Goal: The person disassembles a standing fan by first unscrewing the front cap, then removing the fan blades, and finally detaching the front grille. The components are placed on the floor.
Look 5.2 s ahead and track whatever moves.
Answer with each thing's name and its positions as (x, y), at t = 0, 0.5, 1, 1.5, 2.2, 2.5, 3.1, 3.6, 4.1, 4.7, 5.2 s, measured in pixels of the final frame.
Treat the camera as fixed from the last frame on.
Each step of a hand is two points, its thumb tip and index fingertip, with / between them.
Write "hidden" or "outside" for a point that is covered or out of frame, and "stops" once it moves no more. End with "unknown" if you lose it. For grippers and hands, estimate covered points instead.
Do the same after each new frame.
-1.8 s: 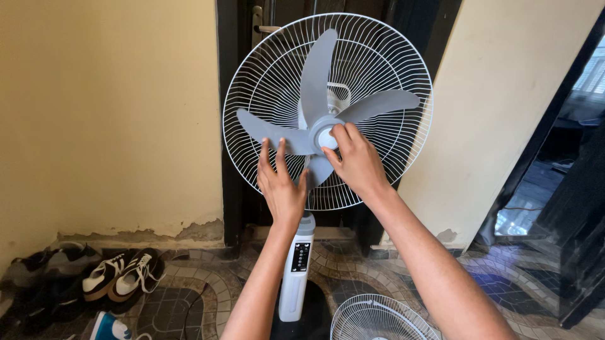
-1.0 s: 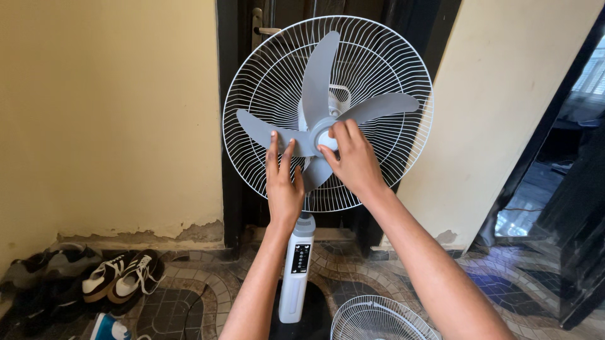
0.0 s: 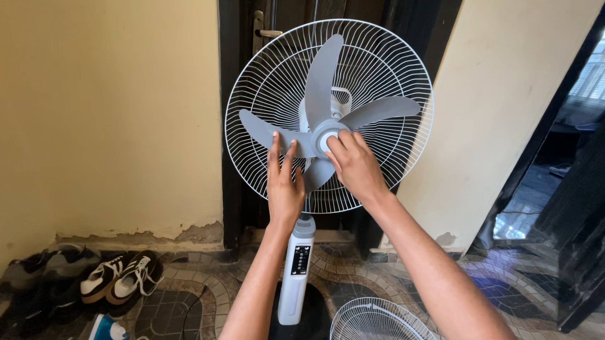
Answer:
left hand: (296, 173)/(292, 141) (296, 170)/(289, 138) (292, 174)/(288, 146) (301, 180)/(291, 155) (301, 182)/(293, 153) stops
right hand: (327, 153)/(331, 145) (345, 159)/(326, 145) (330, 155)/(332, 144) (323, 151)/(337, 134) (330, 160)/(326, 140) (324, 149)/(340, 136) (322, 146)/(338, 132) (326, 145)/(341, 134) (329, 145)/(343, 135) (330, 152)/(341, 134) (336, 155)/(335, 140)

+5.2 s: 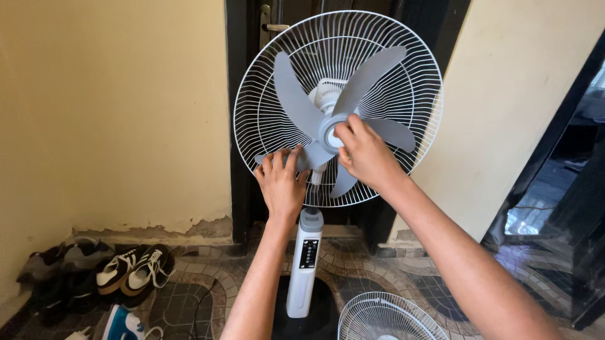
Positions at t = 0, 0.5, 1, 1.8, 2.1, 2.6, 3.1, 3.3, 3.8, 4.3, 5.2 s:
left hand: (306, 174)/(298, 145) (305, 174)/(297, 147) (306, 176)/(297, 148) (306, 175)/(296, 148) (306, 176)/(297, 148) (307, 177)/(298, 148) (307, 176)/(298, 149) (306, 176)/(297, 149) (306, 176)/(297, 149) (307, 176)/(296, 149) (234, 160)/(227, 147)
right hand: (340, 149)/(339, 134) (332, 147)/(335, 133) (333, 145)/(346, 126) (333, 153)/(336, 134) (333, 147)/(348, 137) (340, 150)/(335, 133) (324, 145)/(335, 123) (337, 149)/(339, 133) (326, 141)/(347, 131) (334, 145)/(337, 128) (334, 147)/(342, 130)

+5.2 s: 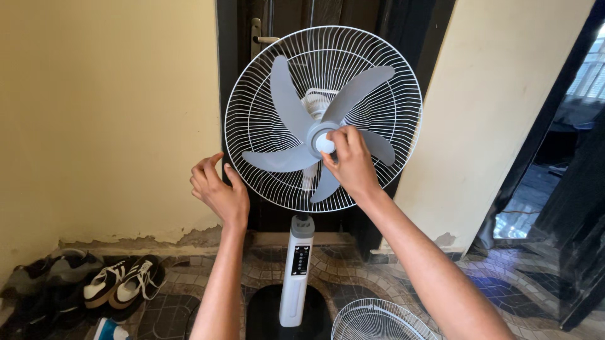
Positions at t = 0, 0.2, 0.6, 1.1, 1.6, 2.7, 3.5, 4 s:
left hand: (227, 167)/(219, 155) (233, 166)/(225, 153) (256, 165)/(249, 150) (286, 176)/(284, 139) (282, 184)/(281, 157) (285, 181)/(275, 159) stops
right hand: (325, 153)/(331, 137) (325, 153)/(329, 137) (323, 151)/(329, 135) (322, 152)/(335, 138) (315, 150)/(326, 136) (316, 144)/(337, 139) (321, 147)/(338, 137) (317, 151)/(328, 136)

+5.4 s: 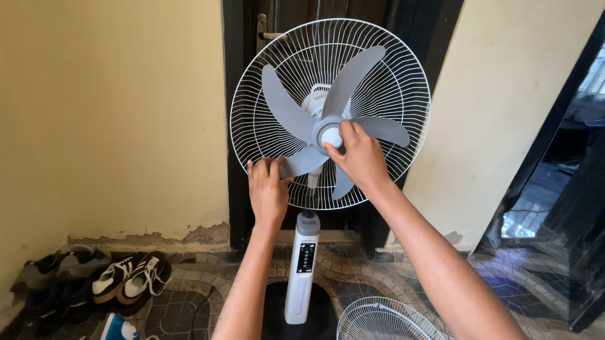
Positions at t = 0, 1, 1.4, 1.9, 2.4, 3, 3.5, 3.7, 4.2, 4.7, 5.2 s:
white round fan cap: (332, 139) (332, 138) (332, 141) (332, 141) (330, 141) (331, 142) (333, 140) (339, 148) (343, 213) (355, 235) (336, 264)
left hand: (291, 179)/(281, 156) (290, 178)/(280, 156) (290, 178)/(280, 156) (290, 179)/(280, 158) (290, 179)/(280, 156) (290, 179)/(281, 157) (291, 180)/(281, 157) (291, 180)/(281, 157) (299, 188)/(287, 153) (342, 205)/(348, 198) (339, 263)/(347, 254)
right hand: (327, 145)/(343, 135) (326, 146)/(343, 132) (336, 153)/(331, 136) (323, 153)/(340, 136) (329, 153)/(341, 139) (326, 154)/(336, 135) (322, 144)/(343, 140) (331, 153)/(350, 157) (346, 228)/(342, 200) (351, 249)/(344, 229) (345, 273)/(331, 250)

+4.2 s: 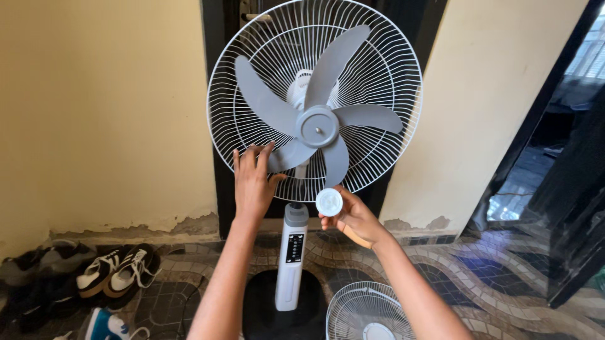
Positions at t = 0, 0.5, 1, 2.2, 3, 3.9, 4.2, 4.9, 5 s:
white round fan cap: (329, 202) (351, 222) (327, 256) (306, 318) (296, 312) stops
left hand: (285, 177)/(271, 141) (328, 194)/(334, 187) (326, 252)/(335, 243) (282, 282)/(278, 268) (288, 263)/(288, 251) (314, 158)/(305, 127) (308, 154)/(304, 130) (309, 159)/(308, 136) (311, 161)/(310, 135)
right hand: (333, 217)/(329, 189) (338, 237)/(331, 218) (332, 262)/(319, 239) (310, 330)/(317, 322) (309, 288)/(310, 280) (319, 110)/(334, 93) (328, 148)/(341, 157) (336, 120)/(347, 93) (334, 122)/(345, 88)

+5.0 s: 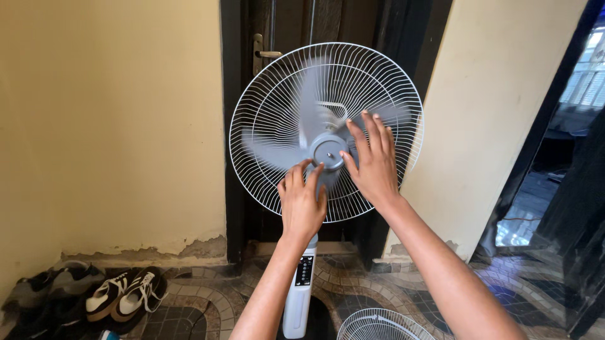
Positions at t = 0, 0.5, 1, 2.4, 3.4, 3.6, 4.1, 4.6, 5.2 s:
left hand: (321, 189)/(320, 165) (323, 195)/(321, 165) (321, 188)/(320, 159) (328, 197)/(322, 165) (326, 194)/(323, 164) (327, 195)/(325, 164) (322, 191)/(316, 162) (307, 171)/(289, 161) (317, 162)/(310, 156)
right hand: (343, 152)/(352, 121) (349, 154)/(354, 120) (356, 162)/(367, 176) (336, 157)/(349, 141) (370, 170)/(363, 170) (359, 153)/(357, 136) (349, 149)/(355, 152) (339, 153)/(337, 152) (333, 166)/(332, 155)

